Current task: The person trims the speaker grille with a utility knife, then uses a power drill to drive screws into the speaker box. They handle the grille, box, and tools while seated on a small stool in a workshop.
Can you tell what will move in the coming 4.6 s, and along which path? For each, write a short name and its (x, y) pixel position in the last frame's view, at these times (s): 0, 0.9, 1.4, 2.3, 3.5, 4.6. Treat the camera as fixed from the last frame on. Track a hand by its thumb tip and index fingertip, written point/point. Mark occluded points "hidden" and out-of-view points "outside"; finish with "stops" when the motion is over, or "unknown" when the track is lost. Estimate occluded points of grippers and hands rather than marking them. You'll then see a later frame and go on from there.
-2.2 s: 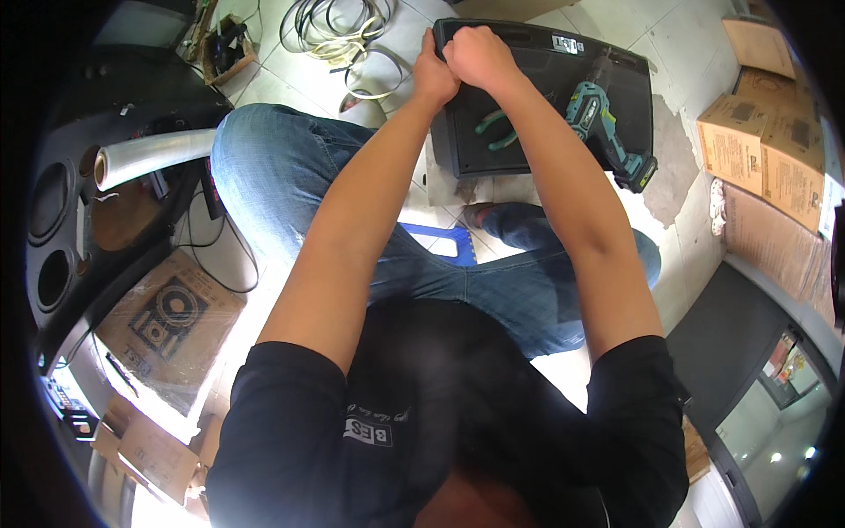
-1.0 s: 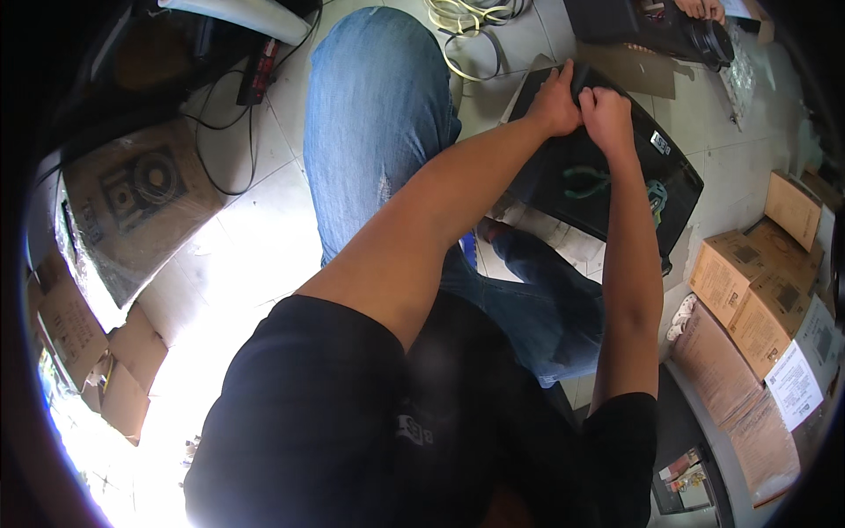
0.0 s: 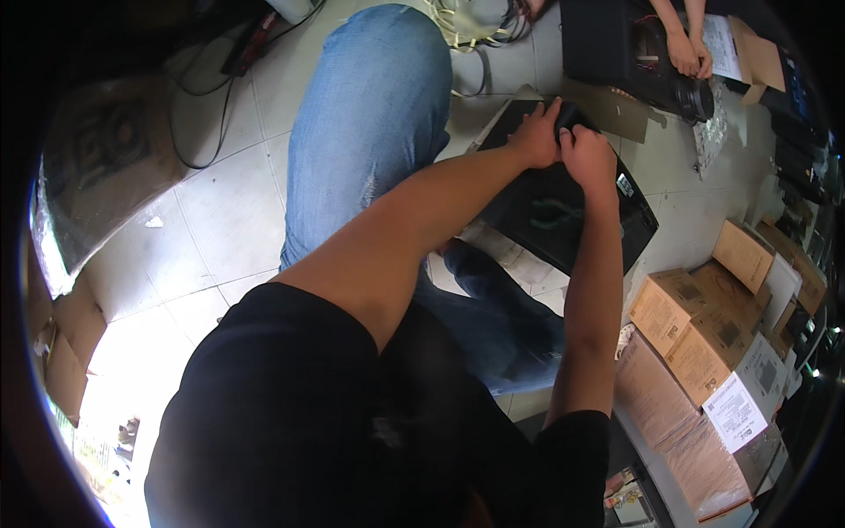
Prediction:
green-handled pliers: (560, 211) (560, 211) (560, 211) hidden (578, 229) (637, 239)
left hand: (568, 148)/(553, 99) (565, 149)/(551, 95) (564, 140)/(550, 93) (551, 137)/(549, 97) (565, 214)/(567, 185) (599, 224)/(606, 225)
right hand: (569, 128)/(575, 140) (566, 134)/(567, 139) (565, 132)/(565, 137) (540, 120)/(542, 119) (649, 254)/(640, 243) (636, 251)/(625, 242)

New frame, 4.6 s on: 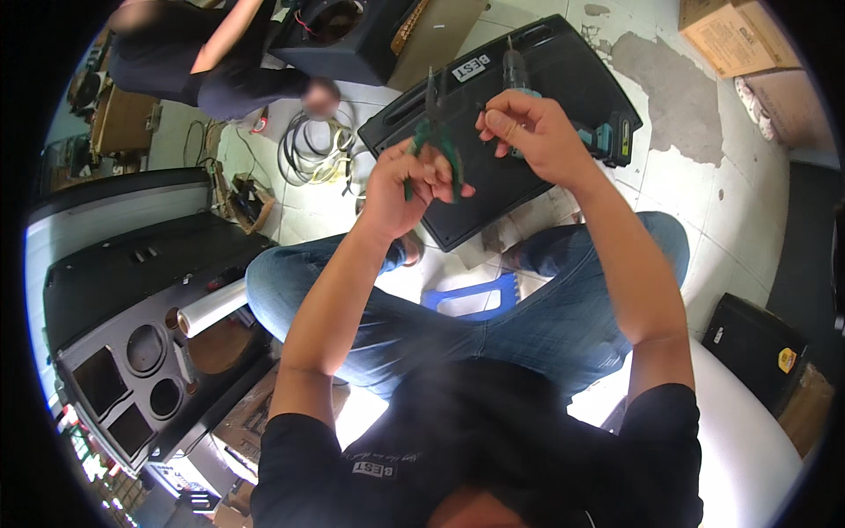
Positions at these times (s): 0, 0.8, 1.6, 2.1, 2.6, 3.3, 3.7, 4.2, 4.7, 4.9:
green-handled pliers: (433, 136) (454, 150) (461, 154) (379, 109) (377, 106) (371, 102) (368, 103) (364, 106) (357, 111) (355, 111)
teal cordless drill: (548, 119) (548, 119) (548, 119) (535, 118) (553, 93) (571, 95) (566, 96) (574, 107) (560, 119) (561, 119)
left hand: (423, 174)/(430, 163) (441, 191)/(437, 182) (462, 186)/(457, 176) (406, 147)/(404, 108) (398, 144)/(393, 106) (392, 142)/(391, 102) (386, 151)/(385, 104) (374, 147)/(381, 113) (363, 166)/(376, 123) (363, 162)/(374, 122)
right hand: (486, 115)/(480, 122) (497, 106)/(496, 114) (500, 108)/(502, 112) (552, 138)/(541, 92) (553, 133)/(549, 75) (573, 108)/(560, 88) (561, 115)/(552, 92) (557, 132)/(559, 99) (544, 160)/(548, 90) (544, 160)/(546, 91)

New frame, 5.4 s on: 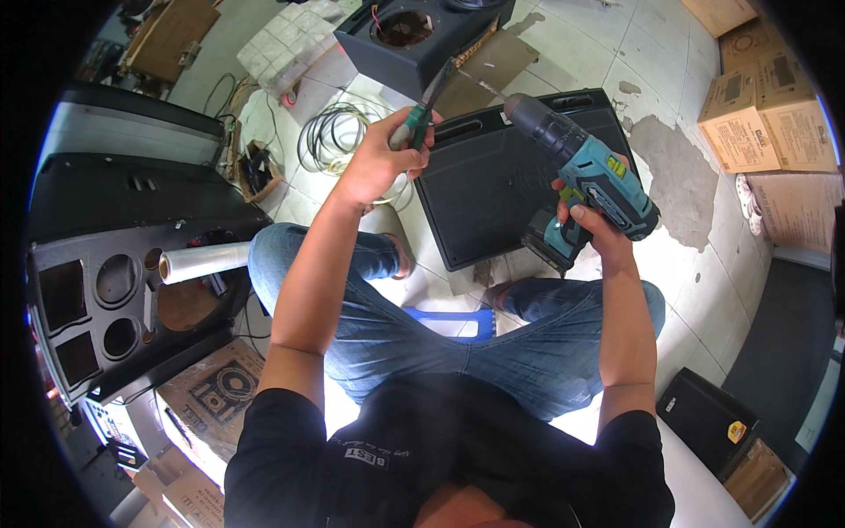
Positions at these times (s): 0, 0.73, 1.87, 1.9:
green-handled pliers: (421, 114) (478, 161) (465, 174) (465, 174)
teal cordless drill: (594, 182) (657, 188) (697, 269) (696, 270)
left hand: (419, 161)/(438, 121) (473, 182)/(469, 153) (558, 185)/(564, 179) (559, 186)/(565, 179)
right hand: (574, 210)/(591, 153) (635, 220)/(634, 175) (683, 288)/(689, 271) (682, 287)/(688, 270)

